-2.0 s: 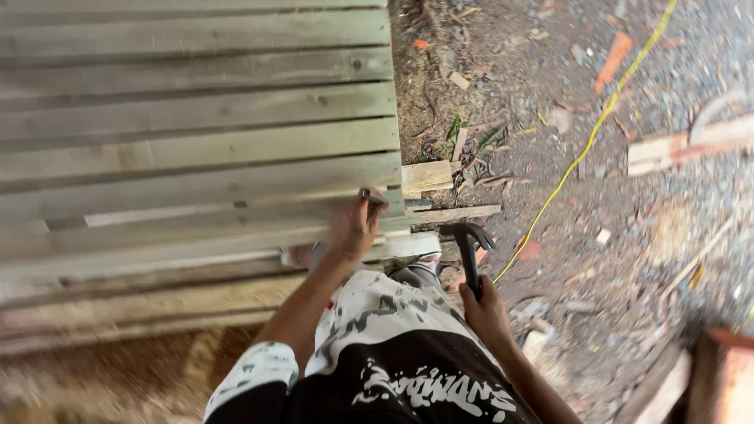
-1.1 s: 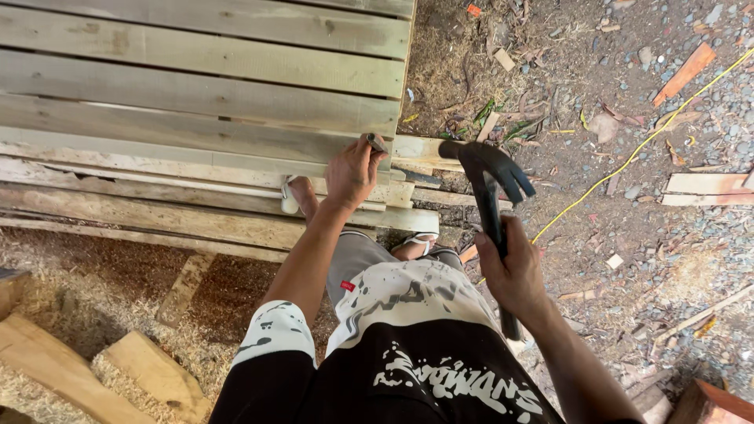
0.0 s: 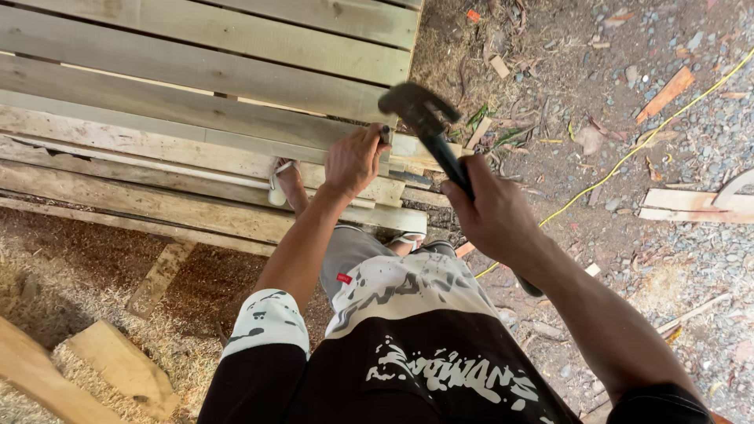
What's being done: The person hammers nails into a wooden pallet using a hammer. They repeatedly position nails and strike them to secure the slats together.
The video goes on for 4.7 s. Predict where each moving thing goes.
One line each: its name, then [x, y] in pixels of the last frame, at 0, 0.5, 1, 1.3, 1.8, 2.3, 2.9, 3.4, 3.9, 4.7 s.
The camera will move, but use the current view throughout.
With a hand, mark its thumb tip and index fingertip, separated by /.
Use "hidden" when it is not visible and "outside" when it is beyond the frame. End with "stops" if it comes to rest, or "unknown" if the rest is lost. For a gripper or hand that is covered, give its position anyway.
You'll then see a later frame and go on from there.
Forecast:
black claw hammer: [441, 150] [444, 146] [483, 135] [442, 153] [469, 146] [490, 129] [427, 152] [424, 179] [504, 208] [489, 208]
short metal nail punch: [385, 135] [386, 134] [388, 135] [387, 130] [388, 130] [384, 127] [358, 101] [348, 128] [372, 178] [384, 167]
left hand: [389, 143]/[381, 133] [390, 143]/[380, 134] [390, 145]/[382, 133] [390, 141]/[383, 127] [391, 139]/[382, 128] [388, 137]/[380, 129] [365, 110]/[357, 103] [358, 119]/[352, 107] [375, 180]/[373, 171] [387, 174]/[388, 163]
right hand: [447, 187]/[457, 185] [444, 183]/[457, 174] [478, 184]/[489, 175] [447, 192]/[459, 186] [462, 186]/[475, 166] [486, 185]/[495, 177] [444, 188]/[458, 187] [438, 195]/[448, 186] [494, 231]/[501, 239] [486, 242]/[494, 234]

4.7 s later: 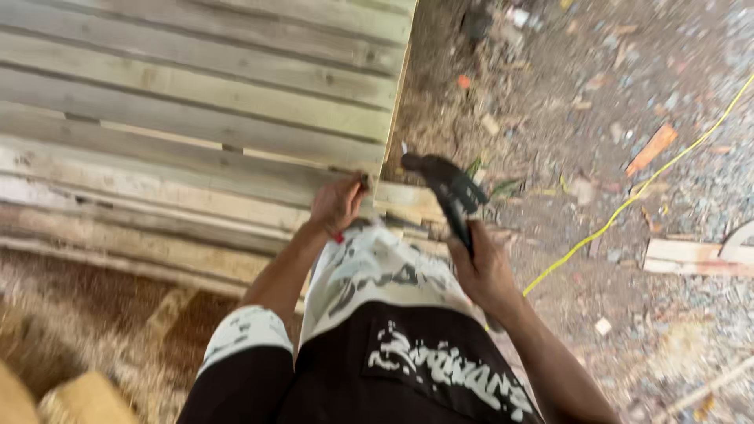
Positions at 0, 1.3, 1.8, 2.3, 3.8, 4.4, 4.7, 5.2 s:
black claw hammer: [454, 210] [449, 195] [405, 200] [475, 182] [417, 174] [426, 189] [457, 176] [537, 176]
right hand: [453, 241]/[461, 234] [443, 228]/[452, 206] [419, 227]/[439, 229] [467, 217]/[474, 203] [435, 214]/[446, 209] [432, 223]/[443, 215] [460, 220]/[470, 217] [483, 218]/[484, 219]

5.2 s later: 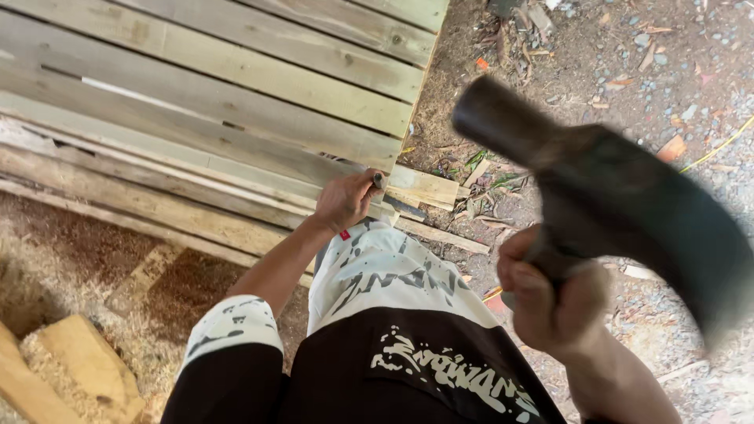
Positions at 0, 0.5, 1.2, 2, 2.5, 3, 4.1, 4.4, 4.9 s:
black claw hammer: [580, 221] [548, 201] [528, 193] [506, 184] [486, 144] [562, 154] [477, 289] [501, 236] [559, 214]
short metal nail punch: [378, 181] [368, 178] [348, 231] [389, 161] [394, 169] [380, 165] [382, 150] [385, 145] [391, 150]
left hand: [380, 189]/[380, 179] [375, 179]/[376, 170] [363, 231]/[360, 223] [393, 172]/[384, 165] [395, 175]/[390, 161] [387, 175]/[383, 169] [389, 158]/[386, 151] stops
right hand: [516, 257]/[512, 255] [529, 236]/[525, 236] [468, 324]/[473, 337] [499, 220]/[494, 217] [487, 190]/[493, 192] [530, 220]/[525, 240] [470, 298]/[470, 311] [491, 254]/[494, 266] [490, 236]/[481, 231]

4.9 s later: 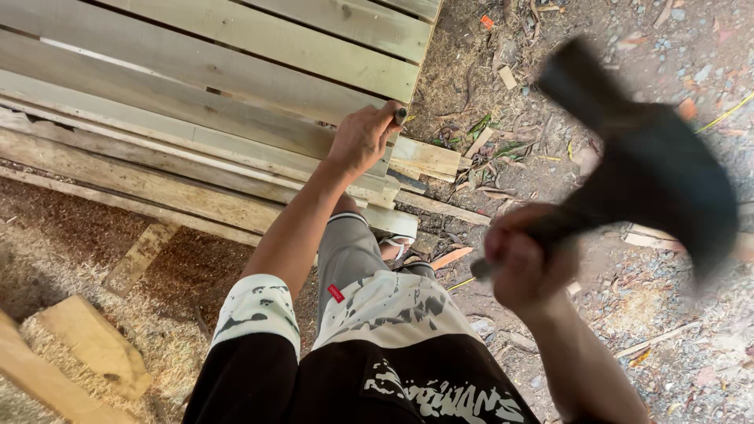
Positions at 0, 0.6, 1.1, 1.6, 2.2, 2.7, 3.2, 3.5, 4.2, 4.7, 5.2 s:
black claw hammer: [595, 198] [533, 198] [522, 203] [552, 170] [507, 171] [522, 201] [594, 149] [695, 172] [543, 203] [524, 210] [558, 151]
short metal nail punch: [399, 117] [359, 95] [408, 89] [413, 91] [386, 80] [421, 73] [423, 72] [422, 79] [378, 40] [428, 42] [426, 51]
left hand: [400, 122]/[396, 112] [374, 104]/[374, 99] [411, 98]/[407, 93] [413, 102]/[409, 95] [400, 97]/[399, 92] [425, 82]/[421, 72] [424, 84]/[423, 69] [423, 86]/[421, 75] [389, 49]/[387, 42] [433, 60]/[424, 48] [431, 66]/[424, 52]
right hand: [510, 221]/[500, 214] [514, 226]/[510, 228] [506, 225]/[503, 235] [532, 210]/[523, 211] [497, 210]/[496, 215] [506, 219]/[501, 228] [559, 192]/[545, 193] [616, 191]/[576, 192] [524, 220]/[516, 227] [507, 229]/[502, 237] [538, 183]/[530, 184]

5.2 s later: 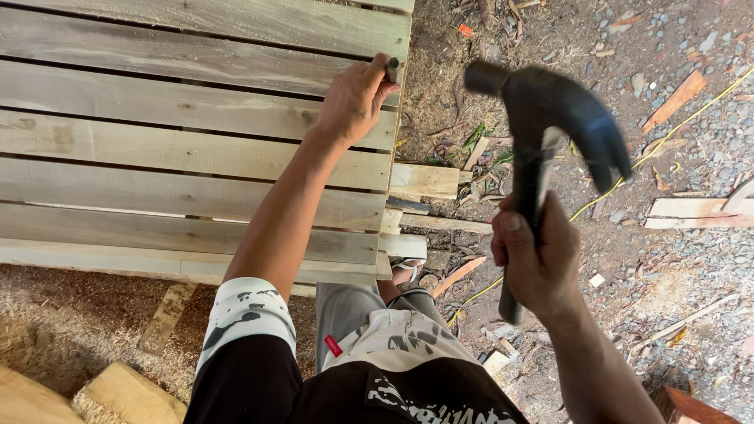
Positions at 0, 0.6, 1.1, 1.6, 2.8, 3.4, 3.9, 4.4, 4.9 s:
black claw hammer: [529, 174] [531, 148] [579, 143] [544, 189] [494, 160] [515, 305] [500, 315] [553, 219] [557, 196]
short metal nail punch: [391, 71] [395, 74] [393, 66] [380, 64] [409, 88] [401, 119] [414, 134] [452, 106] [470, 78]
left hand: [399, 85]/[389, 73] [403, 85]/[391, 77] [402, 79]/[390, 70] [388, 78]/[392, 77] [409, 101]/[410, 86] [412, 131]/[413, 118] [428, 145]/[427, 138] [453, 118]/[459, 106] [466, 90]/[465, 85]
right hand: [511, 212]/[507, 210] [498, 201]/[496, 193] [529, 204]/[525, 183] [519, 229]/[512, 220] [453, 190]/[469, 192] [503, 321]/[497, 330] [494, 323]/[489, 339] [539, 237]/[537, 250] [542, 217]/[537, 230]

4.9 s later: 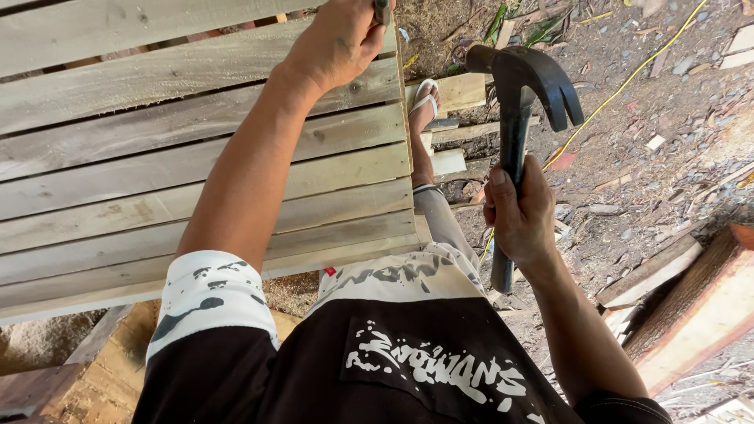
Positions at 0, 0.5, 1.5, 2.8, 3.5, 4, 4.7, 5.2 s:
black claw hammer: [514, 135] [500, 121] [438, 99] [511, 144] [498, 120] [479, 91] [435, 90] [529, 91]
short metal nail punch: [381, 11] [380, 20] hidden [336, 29] [382, 10] [385, 28] outside outside
left hand: [382, 28]/[377, 23] [378, 30]/[391, 14] [382, 40]/[394, 15] [354, 37]/[356, 29] [386, 23]/[391, 2] [385, 36]/[390, 16] [386, 51]/[392, 24] outside
right hand: [498, 168]/[499, 182] [488, 156]/[489, 168] [441, 133]/[454, 127] [495, 174]/[491, 182] [482, 152]/[479, 162] [474, 138]/[477, 140] [442, 132]/[458, 125] [502, 132]/[498, 141]

